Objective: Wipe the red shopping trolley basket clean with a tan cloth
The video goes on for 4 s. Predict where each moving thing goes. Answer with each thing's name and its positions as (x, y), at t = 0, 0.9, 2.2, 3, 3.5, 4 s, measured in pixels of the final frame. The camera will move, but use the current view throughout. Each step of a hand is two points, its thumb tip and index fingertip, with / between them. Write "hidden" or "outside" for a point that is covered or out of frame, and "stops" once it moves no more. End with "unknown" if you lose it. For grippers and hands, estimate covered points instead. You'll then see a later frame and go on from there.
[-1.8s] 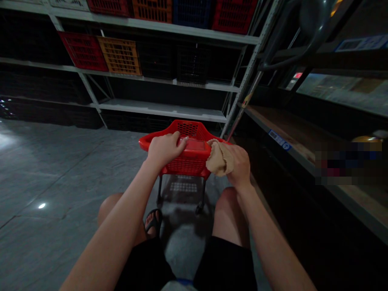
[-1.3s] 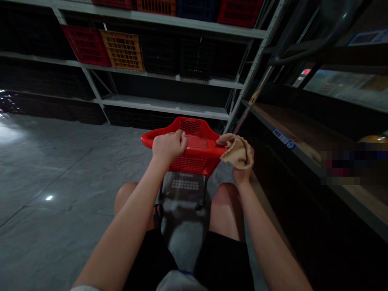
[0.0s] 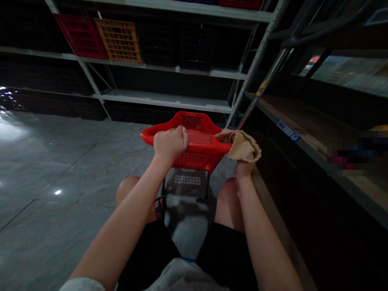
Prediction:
red shopping trolley: (191, 149) (189, 147) (187, 140) (193, 135) (186, 134) (191, 138)
tan cloth: hidden (215, 149) (216, 147) (230, 124) (213, 145) (241, 131)
left hand: (183, 129)/(179, 135) (166, 130)/(160, 142) (195, 139)/(191, 151) (186, 123)/(191, 141) (199, 127)/(200, 142) (193, 130)/(191, 135)

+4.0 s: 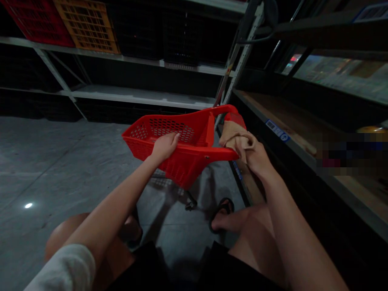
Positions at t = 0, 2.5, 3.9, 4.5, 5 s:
red shopping trolley: (179, 145) (166, 134) (163, 135) stops
tan cloth: (235, 138) (205, 127) (185, 177) (182, 161) (204, 128)
left hand: (181, 136)/(178, 142) (170, 139)/(167, 140) (171, 142)/(169, 143) (173, 142)/(170, 143) (163, 141)/(154, 150)
right hand: (237, 146)/(231, 139) (188, 144)/(190, 134) (192, 176)/(183, 179) (189, 164)/(182, 163) (198, 144)/(198, 135)

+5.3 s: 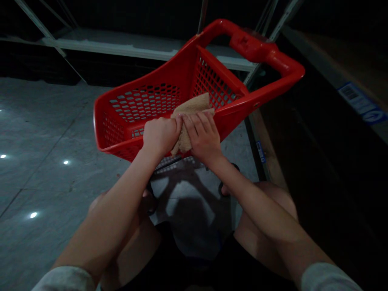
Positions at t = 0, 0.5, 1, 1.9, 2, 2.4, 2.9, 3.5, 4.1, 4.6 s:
red shopping trolley: (179, 107) (181, 108) (189, 103) (189, 102) (187, 103) stops
tan cloth: (189, 118) (254, 100) (191, 134) (168, 140) (188, 132) (206, 126) (199, 128) (180, 153) (179, 141) (204, 134)
left hand: (183, 114)/(173, 129) (186, 117)/(173, 131) (184, 115)/(172, 129) (157, 128)/(149, 137) (156, 133)/(150, 137) (156, 139)/(156, 133) (157, 138)/(154, 135) (160, 137)/(159, 133) (158, 137)/(160, 132) (156, 140)/(160, 131)
right hand: (191, 130)/(185, 115) (254, 100)/(256, 87) (194, 131)/(185, 118) (175, 135)/(166, 128) (194, 124)/(187, 117) (207, 120)/(202, 111) (205, 119)/(198, 113) (184, 153)/(180, 152) (188, 143)/(180, 132) (213, 132)/(211, 129)

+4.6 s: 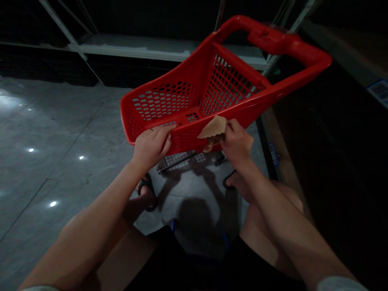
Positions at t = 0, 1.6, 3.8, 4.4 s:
red shopping trolley: (200, 101) (197, 100) (195, 101) (187, 100)
tan cloth: (215, 132) (191, 142) (196, 147) (272, 70)
left hand: (170, 136)/(173, 128) (182, 127)/(188, 116) (185, 126)/(193, 117) (166, 126)/(164, 129)
right hand: (225, 130)/(223, 127) (188, 144)/(192, 140) (202, 137)/(199, 138) (249, 99)/(252, 87)

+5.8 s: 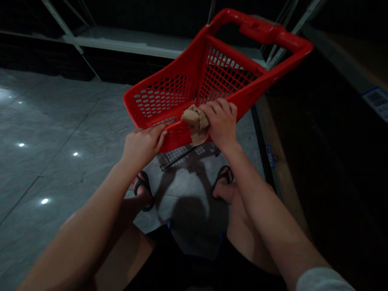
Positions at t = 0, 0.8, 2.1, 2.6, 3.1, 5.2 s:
tan cloth: (196, 123) (215, 117) (191, 150) (206, 142) hidden hidden
left hand: (165, 133)/(166, 126) (185, 148)/(185, 140) (181, 143)/(176, 140) stops
right hand: (203, 114)/(197, 108) (219, 121)/(210, 113) (195, 148)/(194, 145) (192, 149)/(195, 146) unknown

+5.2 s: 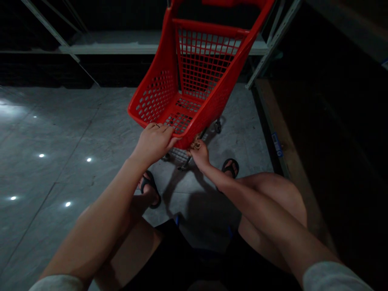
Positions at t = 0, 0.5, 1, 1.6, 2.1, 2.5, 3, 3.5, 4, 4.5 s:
red shopping trolley: (189, 84) (186, 85) (183, 88) (173, 85) (169, 81) (161, 80) (153, 81) (145, 82) (140, 85) (134, 87)
tan cloth: hidden (204, 138) (210, 133) (196, 134) (201, 137) (190, 125) (196, 135) (196, 126) (200, 109) (190, 130)
left hand: (177, 137)/(172, 136) (187, 139)/(181, 139) (174, 134)/(171, 130) (171, 125)/(169, 125) (176, 129)/(176, 119) (169, 129)/(171, 123) (168, 129)/(170, 122) (171, 132)/(176, 123) (169, 130)/(172, 130) (172, 131)/(174, 131)

